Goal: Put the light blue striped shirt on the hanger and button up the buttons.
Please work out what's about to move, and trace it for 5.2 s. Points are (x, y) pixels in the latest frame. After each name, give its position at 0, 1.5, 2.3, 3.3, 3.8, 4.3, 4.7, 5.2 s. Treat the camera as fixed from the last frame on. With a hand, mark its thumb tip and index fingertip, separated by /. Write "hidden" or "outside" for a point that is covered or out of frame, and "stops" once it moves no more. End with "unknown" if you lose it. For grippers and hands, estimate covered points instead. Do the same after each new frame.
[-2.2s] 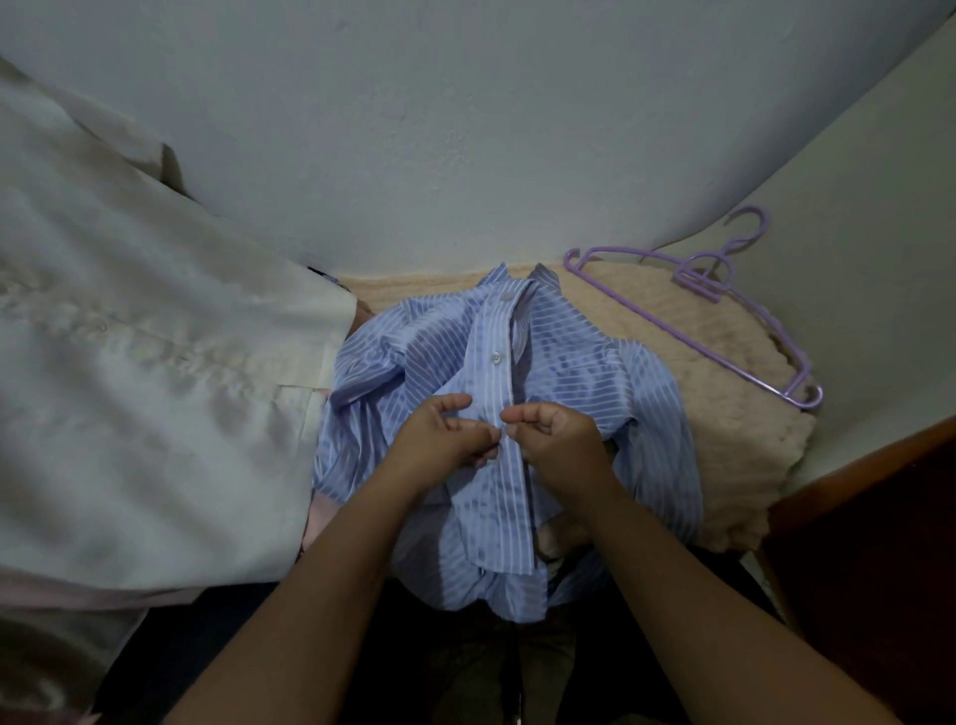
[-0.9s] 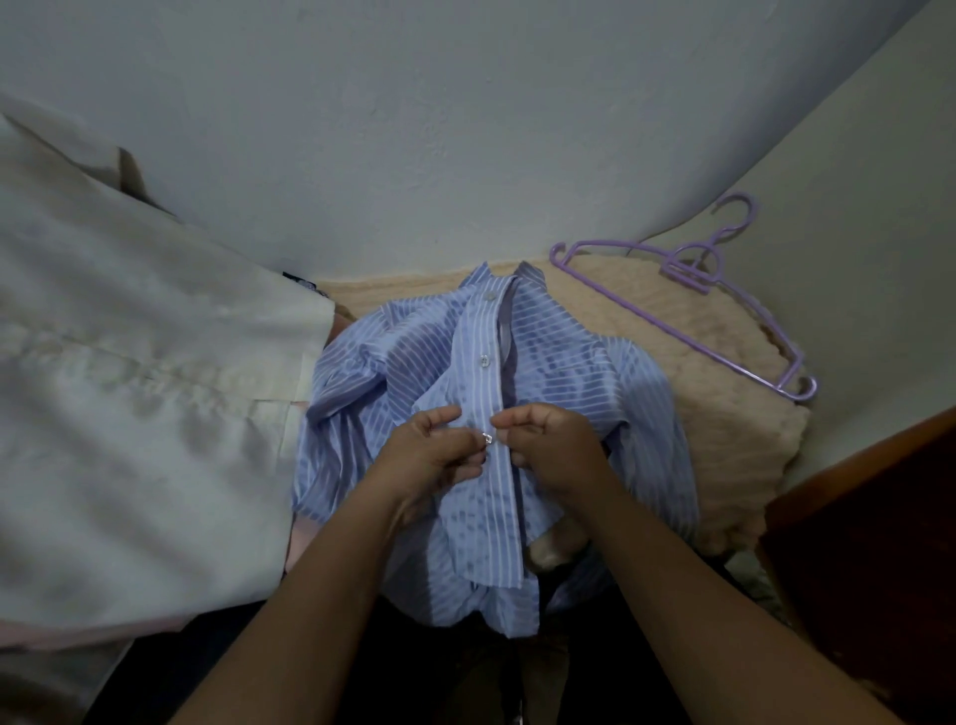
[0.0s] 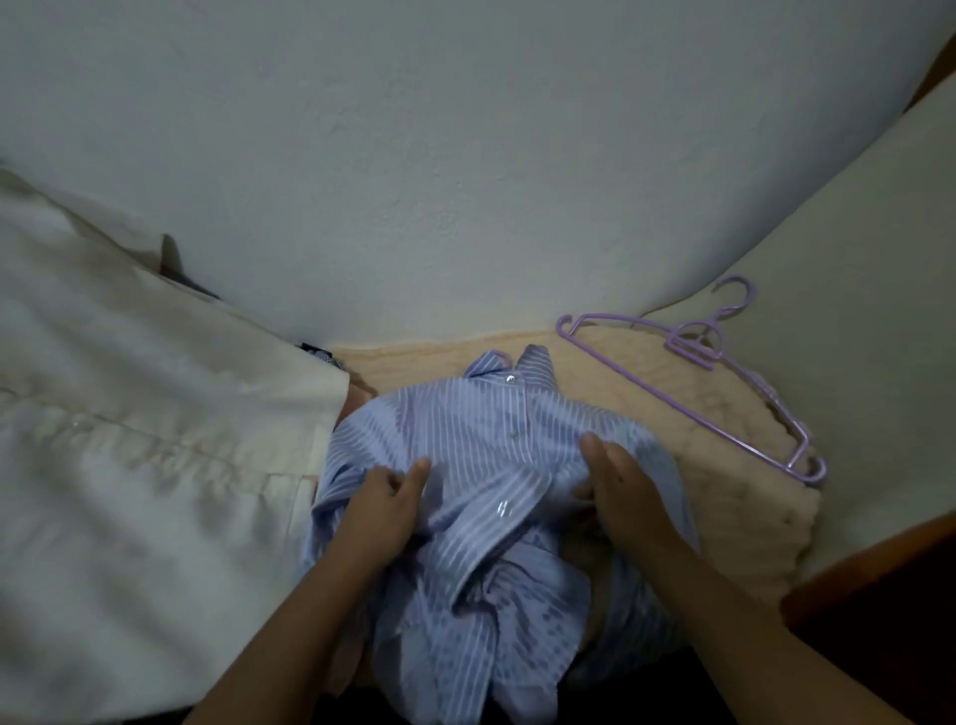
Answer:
light blue striped shirt: (500, 508) (522, 553) (507, 562) (503, 573) (508, 572) (531, 443) (560, 322) (537, 226)
purple plastic hanger: hidden (513, 373) (518, 417) (505, 393) (498, 387) (564, 17) hidden hidden
left hand: (425, 454)/(412, 494) (476, 404)/(504, 372) (457, 439)/(488, 416) (451, 382)/(450, 368) (467, 372)/(466, 361) (478, 137)/(488, 94) unknown
right hand: (579, 429)/(574, 470) (579, 404)/(540, 373) (602, 440)/(590, 403) (576, 385)/(568, 393) (504, 373)/(502, 289) (543, 121)/outside unknown

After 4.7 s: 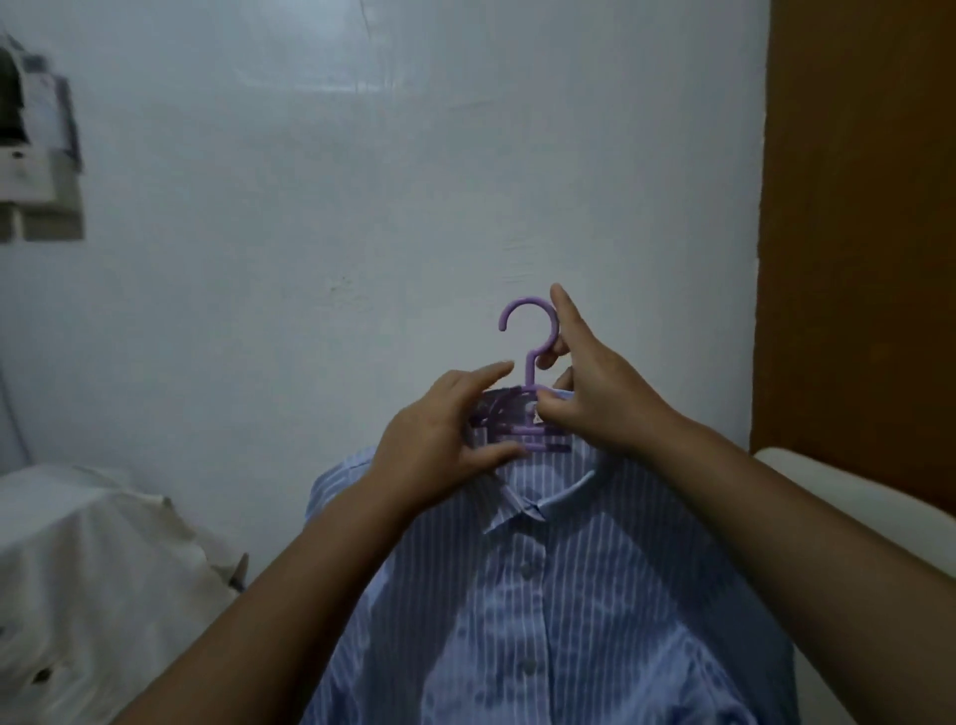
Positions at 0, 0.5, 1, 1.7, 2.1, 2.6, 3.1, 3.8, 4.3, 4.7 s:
light blue striped shirt: (538, 635) (512, 565) (477, 539) (405, 497) (270, 528) (83, 626) (59, 705) outside stops
purple plastic hanger: (526, 419) (524, 333) (532, 308) (416, 235) (171, 269) outside outside outside hidden hidden
left hand: (526, 443)/(509, 362) (504, 390)/(494, 288) (492, 351)/(486, 262) (401, 297)/(374, 199) (196, 315)/(139, 224) outside outside (256, 593)/(235, 549) outside/(387, 690) outside
right hand: (523, 394)/(546, 280) (642, 295)/(631, 315) (565, 301)/(588, 322) (481, 300)/(496, 246) (312, 386)/(341, 326) (45, 527)/(95, 471) outside/(51, 532) (285, 618)/(321, 568) outside/(427, 712) outside

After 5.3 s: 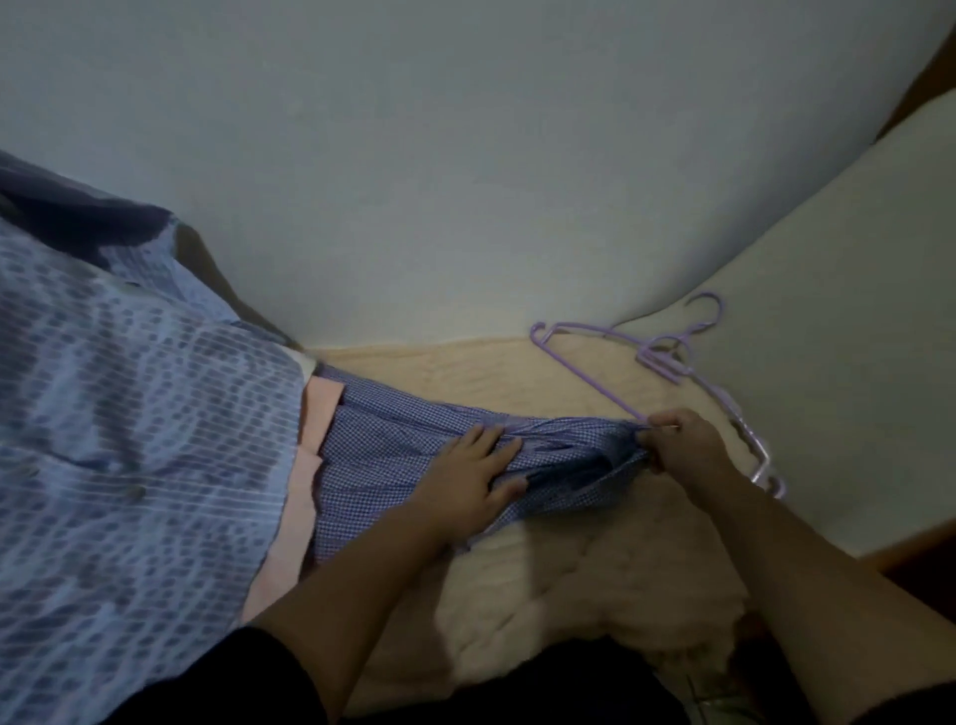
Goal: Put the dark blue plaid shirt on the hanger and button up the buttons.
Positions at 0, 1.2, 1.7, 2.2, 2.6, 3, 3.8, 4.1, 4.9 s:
dark blue plaid shirt: (441, 463) (487, 465) (426, 536) hidden hidden hidden hidden hidden (489, 454)
left hand: (522, 476)/(518, 428) (598, 235)/(594, 253) (539, 118)/(628, 103) unknown
right hand: (639, 437)/(646, 424) (579, 350)/(604, 282) (683, 176)/(672, 147) (666, 253)/(624, 147) (804, 199)/(761, 131) unknown

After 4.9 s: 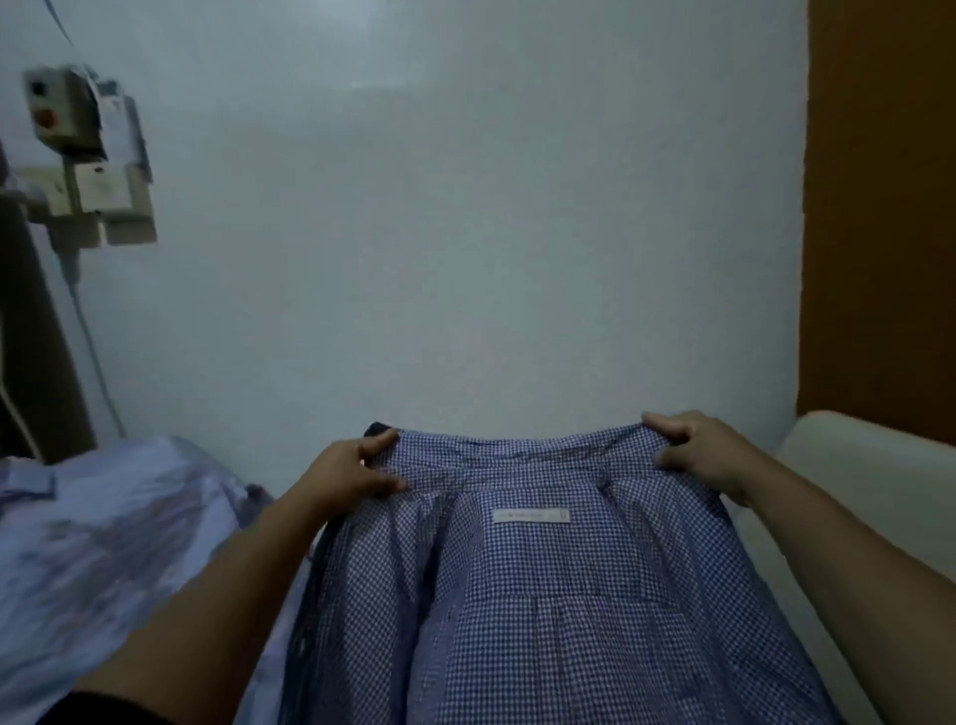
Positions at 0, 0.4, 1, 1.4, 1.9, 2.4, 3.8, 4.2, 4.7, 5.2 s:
dark blue plaid shirt: (545, 605) (563, 715) outside outside outside outside outside outside outside outside
purple plastic hanger: (708, 620) (708, 620) (708, 620) (702, 625) (686, 592) (608, 665) (546, 687) (546, 684) (533, 659) (533, 659)
left hand: (410, 489)/(397, 431) (454, 634)/(443, 582) (558, 682)/(544, 643) (595, 723)/(571, 690) (590, 717)/(569, 680) (458, 673)/(433, 664) outside/(543, 654) outside/(532, 651) (534, 698)/(487, 648) outside/(458, 724)
right hand: (658, 463)/(642, 420) (629, 616)/(636, 572) (676, 662)/(684, 664) (730, 711)/(771, 659) (706, 673)/(759, 639) outside/(674, 645) (655, 702)/(664, 707) (656, 666)/(647, 662) (570, 695)/(585, 666) outside/(583, 708)

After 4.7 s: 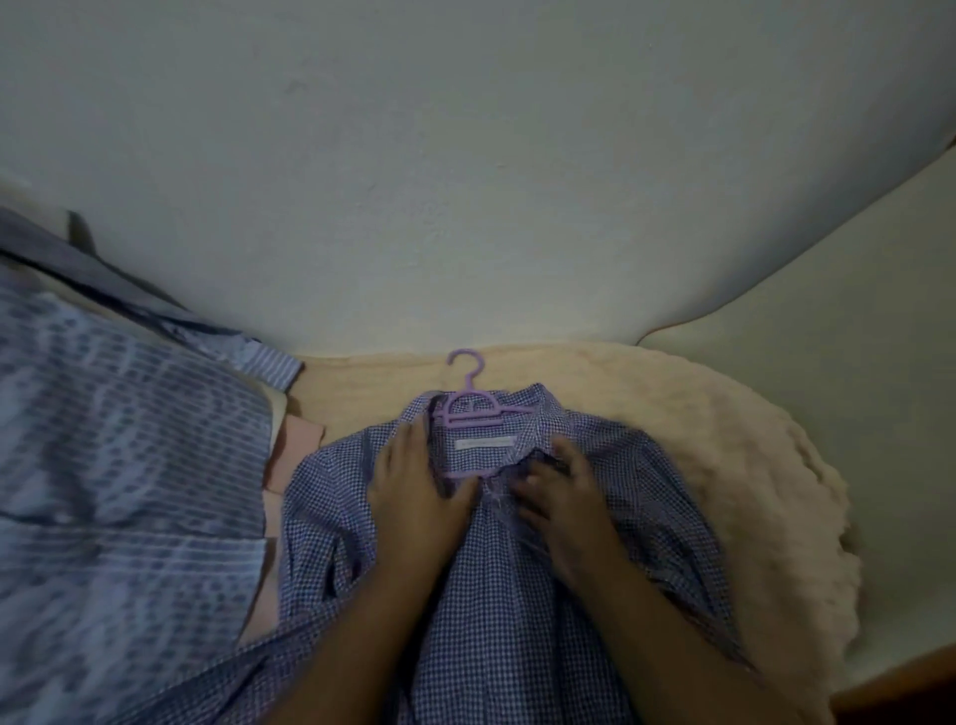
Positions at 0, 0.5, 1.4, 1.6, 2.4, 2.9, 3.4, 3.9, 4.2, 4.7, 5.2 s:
dark blue plaid shirt: (500, 576) (493, 600) (484, 568) (481, 564) (492, 573) (493, 577) (495, 575) (494, 589) (493, 595) (492, 604) (491, 611)
left hand: (477, 470)/(413, 410) (436, 517)/(371, 495) (451, 455)/(404, 461) (454, 457)/(399, 452) (473, 465)/(425, 457) (477, 461)/(443, 452) (487, 470)/(464, 462) (477, 521)/(446, 482) (473, 516)/(435, 480) (471, 518)/(436, 492) (475, 520)/(443, 498)
right hand: (528, 470)/(549, 432) (518, 508)/(539, 476) (501, 456)/(522, 424) (503, 453)/(525, 425) (486, 462)/(515, 446) (479, 475)/(497, 443) (499, 456)/(517, 446) (521, 517)/(532, 509) (493, 504)/(517, 495) (492, 520)/(518, 503) (497, 520)/(520, 507)

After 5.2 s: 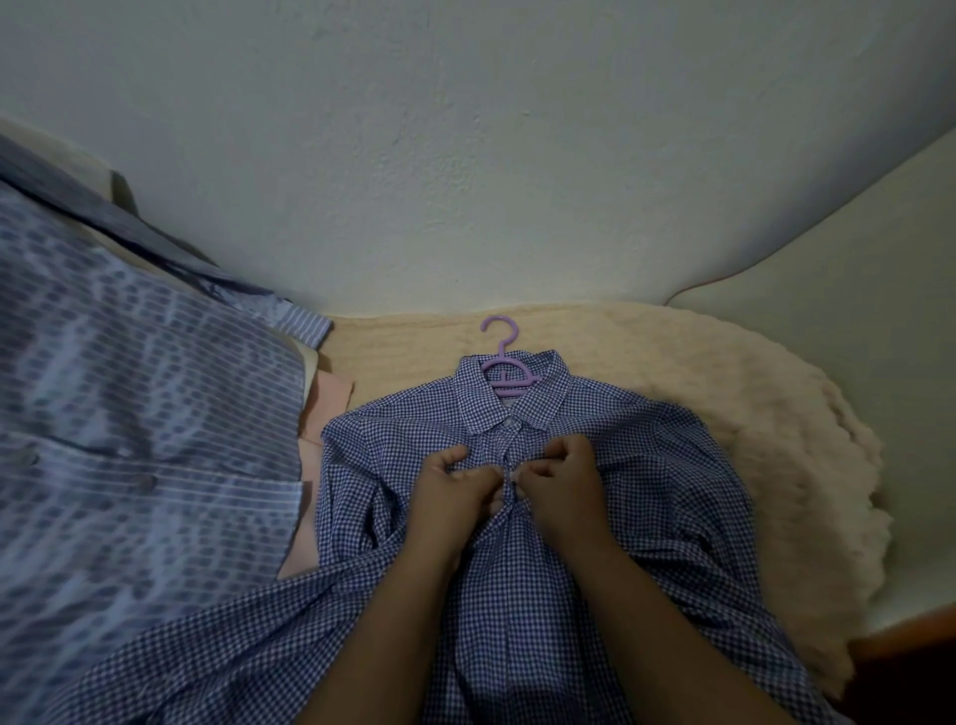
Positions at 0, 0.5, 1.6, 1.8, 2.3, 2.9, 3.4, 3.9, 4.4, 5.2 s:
dark blue plaid shirt: (515, 550) (521, 550) (525, 606) (524, 614) (522, 608) (528, 620) (528, 623) (528, 619) (522, 598) (514, 602)
left hand: (499, 468)/(469, 448) (517, 475)/(480, 438) (502, 597)/(467, 534) (488, 570)/(458, 517) (502, 567)/(467, 521) (515, 562)/(477, 517) (522, 573)/(480, 520) (512, 568)/(479, 532) (466, 509)/(449, 446) (417, 533)/(402, 458)
right hand: (521, 470)/(544, 456) (522, 461)/(553, 453) (533, 596)/(557, 584) (554, 535)/(562, 542) (540, 555)/(548, 537) (538, 561)/(559, 538) (531, 557)/(557, 545) (533, 550)/(564, 544) (541, 505)/(531, 476) (605, 536)/(620, 486)

